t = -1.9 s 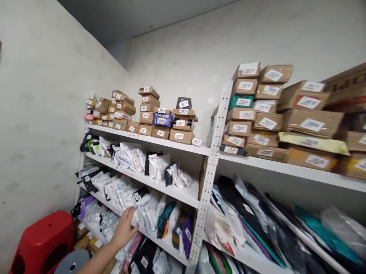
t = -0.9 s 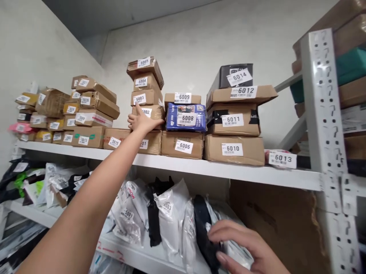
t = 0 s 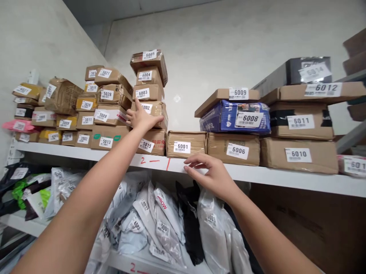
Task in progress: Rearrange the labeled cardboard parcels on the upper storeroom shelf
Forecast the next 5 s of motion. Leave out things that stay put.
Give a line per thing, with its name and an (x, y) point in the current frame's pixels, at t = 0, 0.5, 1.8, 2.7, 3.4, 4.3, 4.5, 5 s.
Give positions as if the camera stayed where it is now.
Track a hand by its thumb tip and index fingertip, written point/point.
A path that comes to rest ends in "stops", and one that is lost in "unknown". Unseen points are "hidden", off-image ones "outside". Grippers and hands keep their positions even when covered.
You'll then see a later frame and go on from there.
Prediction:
stack of brown boxes 6002–6005: (150, 90) (146, 90) (144, 85) stops
blue parcel 6008 with flat box 6009: (237, 113) (237, 113) (216, 109) (183, 111) stops
brown box 6010: (299, 155) (299, 155) (299, 155) (299, 155) (299, 155) (290, 149) (291, 151) (302, 152)
black-taped brown box 6011: (299, 123) (299, 123) (299, 123) (299, 123) (287, 119) (298, 118) (299, 117) (305, 117)
flat box 6012 with black box 6014: (306, 82) (306, 82) (306, 82) (306, 82) (306, 82) (314, 75) (321, 74) (325, 75)
left hand: (162, 120)/(135, 99) (159, 120)/(133, 102) (200, 99)/(212, 87) (184, 100)/(187, 90) (248, 110)/(252, 92) (306, 105)/(277, 87) unknown
right hand: (186, 167)/(185, 166) (185, 171)/(184, 173) (220, 122)/(230, 103) (181, 121)/(189, 101) (275, 121)/(354, 103) (268, 154)/(338, 127) (280, 158)/(350, 126) (303, 155)/(356, 115)

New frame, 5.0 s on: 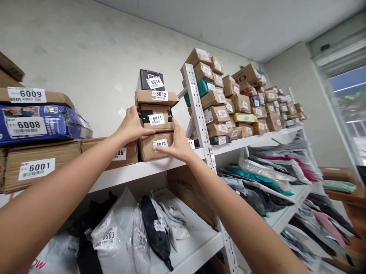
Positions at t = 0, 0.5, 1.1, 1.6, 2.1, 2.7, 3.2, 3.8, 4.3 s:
brown box 6010: (157, 145) (157, 147) (163, 144) (163, 137) (131, 119) (118, 122) (112, 124) stops
black-taped brown box 6011: (156, 119) (152, 118) (166, 102) (170, 96) (172, 90) (132, 88) (101, 90) (102, 94) (99, 94)
flat box 6012 with black box 6014: (154, 89) (153, 90) (167, 66) (172, 57) (173, 50) (124, 47) (78, 56) (72, 57) (66, 58)
left hand: (154, 131)/(141, 109) (150, 159)/(143, 133) (147, 156)/(155, 135) (148, 141)/(156, 124) (123, 126)/(126, 107) (99, 134)/(104, 107) (87, 171)/(98, 153) (94, 172)/(105, 156) (93, 176)/(105, 161)
right hand: (154, 148)/(172, 116) (143, 122)/(167, 107) (160, 100)/(182, 88) (167, 91)/(187, 80) (164, 86)/(185, 71) (125, 80)/(143, 72) (80, 94)/(109, 78) (79, 101)/(110, 75) (71, 102)/(107, 68)

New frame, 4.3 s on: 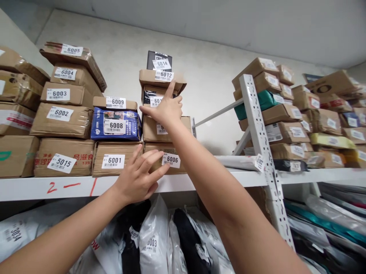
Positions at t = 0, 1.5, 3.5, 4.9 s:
flat box 6012 with black box 6014: (161, 71) (108, 82) (113, 78) (113, 78)
slim white parcel 6013: (243, 162) (243, 162) (231, 159) (201, 101)
left hand: (154, 178)/(169, 165) (109, 105)/(94, 78) (142, 181)/(158, 156) unknown
right hand: (141, 107)/(176, 79) (124, 86)/(127, 84) (241, 161)/(248, 152) (197, 111)/(192, 93)

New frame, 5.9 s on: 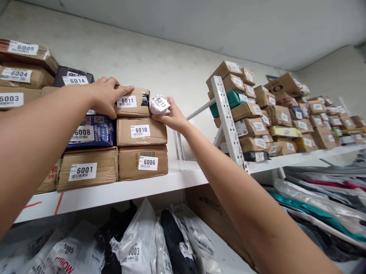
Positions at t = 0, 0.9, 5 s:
left hand: (117, 114)/(132, 86) (124, 120)/(128, 85) unknown

